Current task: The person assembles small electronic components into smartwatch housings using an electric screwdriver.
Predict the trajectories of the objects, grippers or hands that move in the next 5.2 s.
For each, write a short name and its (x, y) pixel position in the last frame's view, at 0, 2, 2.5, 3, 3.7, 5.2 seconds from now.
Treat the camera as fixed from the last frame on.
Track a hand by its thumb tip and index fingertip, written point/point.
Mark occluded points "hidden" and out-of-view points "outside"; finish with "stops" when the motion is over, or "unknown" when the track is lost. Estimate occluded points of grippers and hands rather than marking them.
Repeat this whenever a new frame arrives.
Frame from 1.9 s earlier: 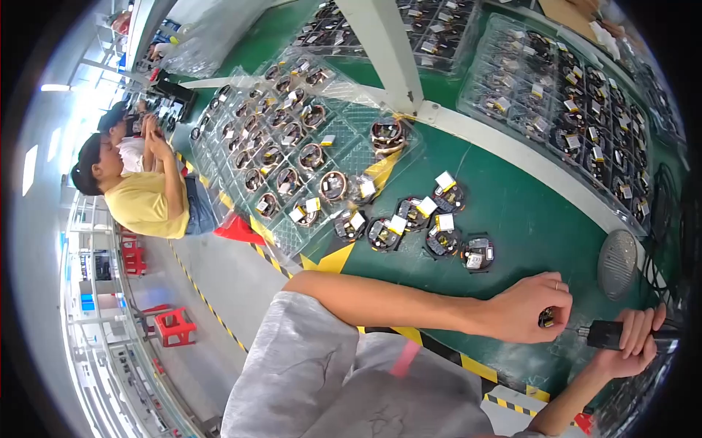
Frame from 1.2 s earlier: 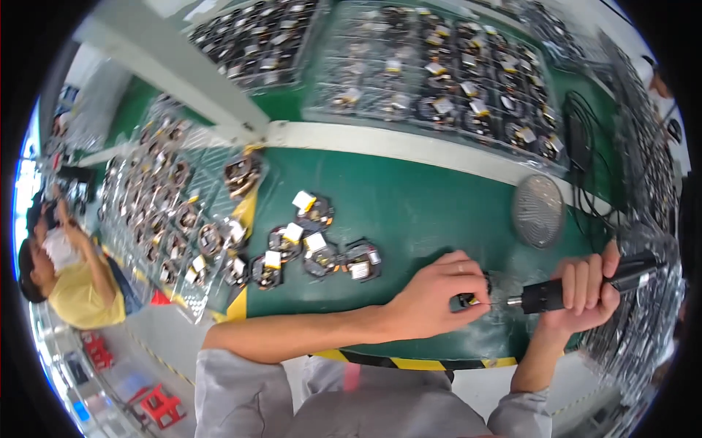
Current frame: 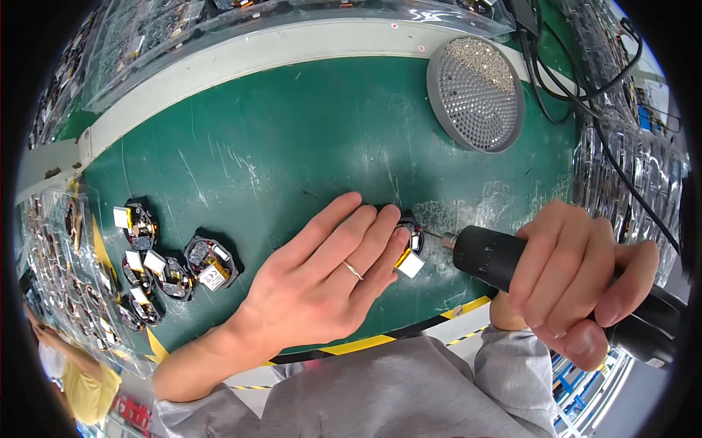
black electric screwdriver: (565, 287) (624, 234) (628, 175) (599, 243) (593, 259) (535, 315)
left hand: (376, 268)/(395, 236) (381, 264)/(401, 230) (392, 258)/(402, 207) (390, 230)/(396, 211) (391, 234)/(385, 230) (394, 266)/(407, 217)
right hand: (560, 341)/(603, 312) (652, 252)/(676, 223) (626, 158)/(644, 119) (643, 256)/(665, 223) (622, 281)/(650, 241) (514, 354)/(574, 322)

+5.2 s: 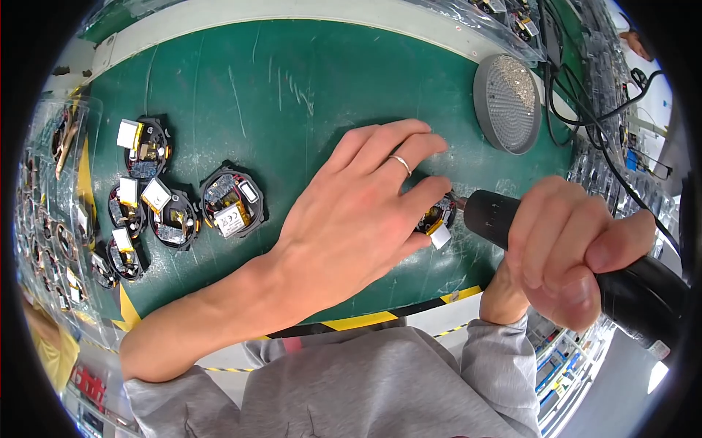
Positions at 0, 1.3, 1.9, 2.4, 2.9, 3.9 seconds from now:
black electric screwdriver: (576, 261) (600, 239) (591, 245) (582, 257) (573, 258) (538, 280)
left hand: (413, 240)/(439, 193) (426, 195)/(429, 175) (419, 207)/(426, 197) (415, 239)/(444, 183) (409, 238)/(438, 186) (412, 230)/(431, 189)
right hand: (565, 291)/(600, 266) (627, 260)/(650, 235) (613, 267)/(640, 241) (590, 279)/(621, 246) (579, 288)/(616, 252) (541, 305)/(587, 270)

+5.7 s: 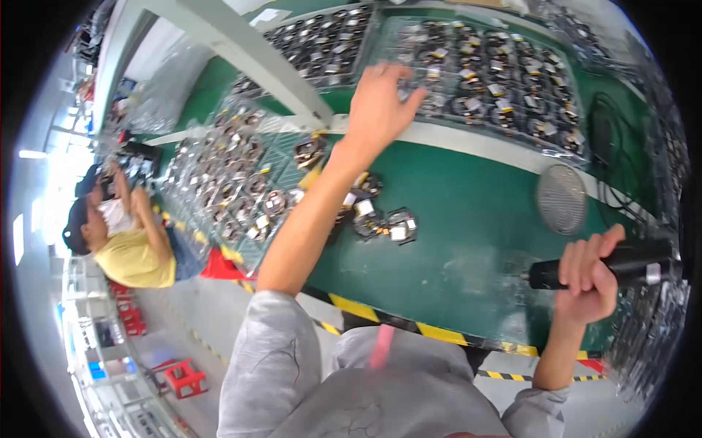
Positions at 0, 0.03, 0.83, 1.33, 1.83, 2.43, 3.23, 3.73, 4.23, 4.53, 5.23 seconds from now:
black electric screwdriver: (598, 268) (599, 269) (611, 249) (596, 234) (597, 229) (605, 253) (570, 271) (559, 265) (542, 253) (540, 254) (613, 211)
black smartwatch housing with battery: (404, 92) (393, 103) hidden hidden hidden hidden hidden hidden hidden hidden hidden
black smartwatch housing with battery: (400, 226) (400, 226) (491, 262) (480, 256) (480, 251) (481, 259) (497, 264) (498, 262) (503, 264) (505, 262) (503, 257)
left hand: (416, 86)/(397, 71) (402, 100)/(387, 88) (497, 278)/(506, 258) (476, 259)/(479, 253) (473, 251)/(476, 246) (486, 272)/(484, 262) (479, 284)/(500, 258) (481, 281)/(500, 257) (482, 279)/(499, 257) (481, 278)/(501, 256) (481, 274)/(488, 267)
right hand: (595, 261)/(600, 247) (598, 262)/(602, 247) (616, 244)/(619, 230) (578, 228)/(583, 213) (580, 224)/(584, 212) (581, 250)/(585, 231) (564, 291)/(587, 268) (559, 289)/(578, 263) (538, 276)/(561, 245) (528, 283)/(553, 253) (613, 195)/(617, 178)

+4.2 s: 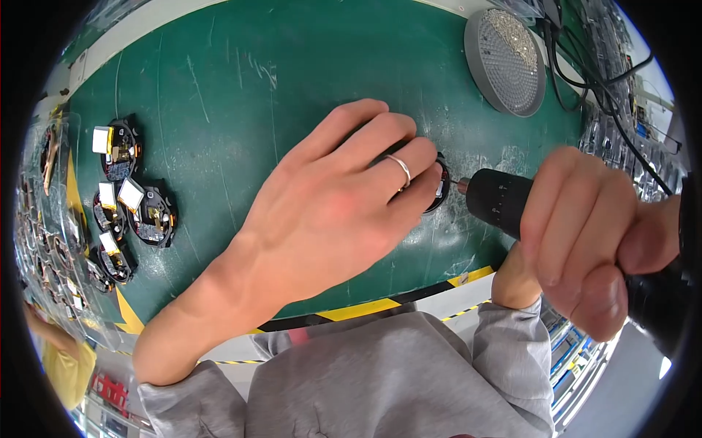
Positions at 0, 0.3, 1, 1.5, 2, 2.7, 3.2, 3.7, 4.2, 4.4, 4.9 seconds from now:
black electric screwdriver: (581, 235) (584, 246) (643, 138) (632, 207) (622, 227) (628, 236) (614, 236) (596, 225) (599, 222) (598, 222) (584, 201)
black smartwatch housing with battery: (434, 184) (438, 181) (430, 170) (433, 178) (433, 175) (432, 172) (432, 178) stops
left hand: (398, 212)/(426, 175) (398, 211)/(429, 172) (395, 204)/(408, 195) (411, 170)/(424, 146) (410, 177)/(420, 164) (411, 180)/(422, 167) (413, 202)/(443, 149) (409, 207)/(439, 151) stops
right hand: (573, 293)/(637, 248) (552, 308)/(626, 274) (643, 112)/(655, 96) (662, 221)/(679, 204) (645, 247)/(666, 227) (649, 272)/(675, 243) (623, 268)/(659, 239) (608, 296)/(651, 268) (619, 280)/(653, 250) (615, 284)/(653, 256) (616, 255)/(647, 230)

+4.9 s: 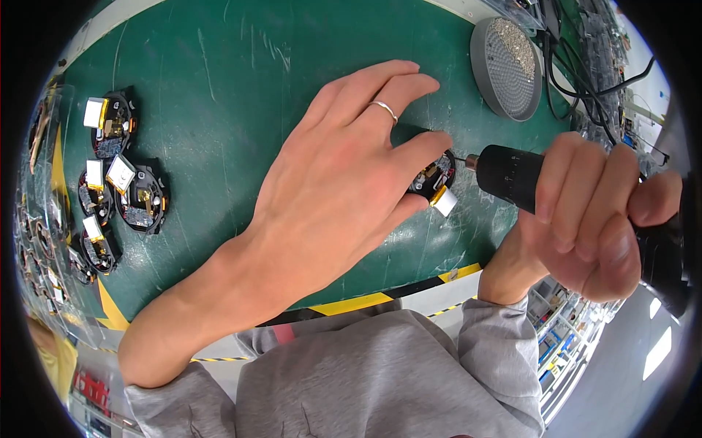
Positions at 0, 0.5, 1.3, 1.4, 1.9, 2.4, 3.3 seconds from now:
black electric screwdriver: (581, 199) (585, 236) (510, 319) (507, 321) (463, 329) (455, 335) (603, 185)
left hand: (405, 205)/(439, 150) (406, 206)/(439, 153) (399, 207)/(440, 149) (400, 208)/(440, 151) (395, 206)/(429, 152) (374, 201)/(434, 152) (410, 204)/(428, 146)
right hand: (610, 246)/(637, 225) (597, 270)/(631, 255) (461, 347)/(493, 366) (460, 343)/(485, 362) (423, 341)/(440, 364) (421, 333)/(435, 352) (604, 184)/(615, 165)

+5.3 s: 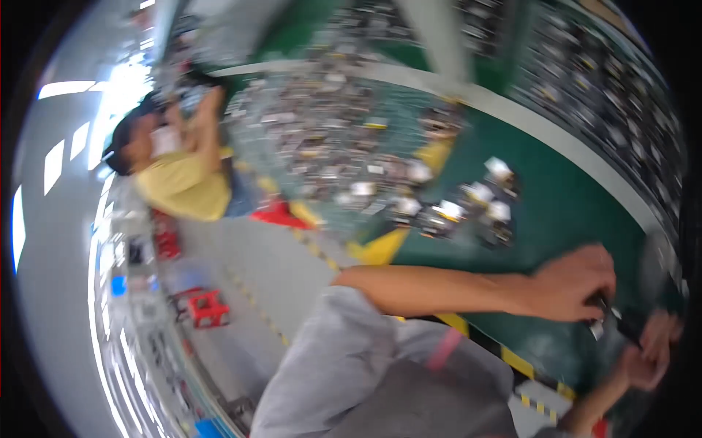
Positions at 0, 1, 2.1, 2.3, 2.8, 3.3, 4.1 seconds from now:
black electric screwdriver: (642, 337) (649, 335) (632, 324) (633, 323) (646, 370) (618, 404) (621, 405)
left hand: (591, 315)/(599, 293) (576, 324)/(600, 301) (582, 320)/(595, 298) (583, 320)/(596, 298) (578, 319)/(601, 295) (596, 91)/(569, 60) (484, 209)/(501, 192)

